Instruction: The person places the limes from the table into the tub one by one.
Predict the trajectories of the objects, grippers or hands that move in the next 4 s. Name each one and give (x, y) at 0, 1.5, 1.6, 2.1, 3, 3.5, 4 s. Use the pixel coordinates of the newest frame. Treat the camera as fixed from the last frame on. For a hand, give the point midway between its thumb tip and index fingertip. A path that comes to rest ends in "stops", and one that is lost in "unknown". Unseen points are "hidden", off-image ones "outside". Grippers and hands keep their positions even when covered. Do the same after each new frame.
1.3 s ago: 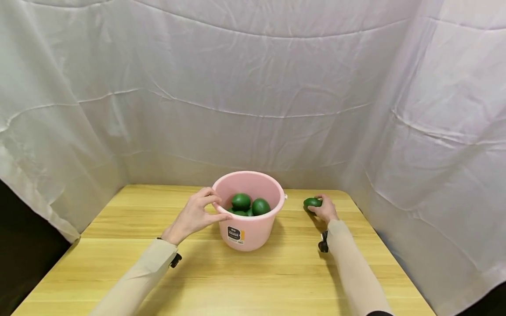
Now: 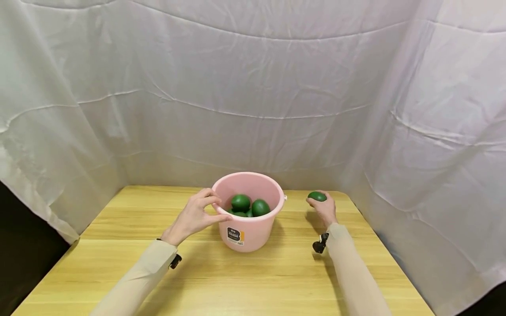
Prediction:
green lime: (317, 197) (305, 179) (304, 179) (296, 177) (266, 182) (259, 182) (248, 208)
right hand: (313, 195) (299, 177) (297, 177) (289, 176) (260, 183) (254, 184) unknown

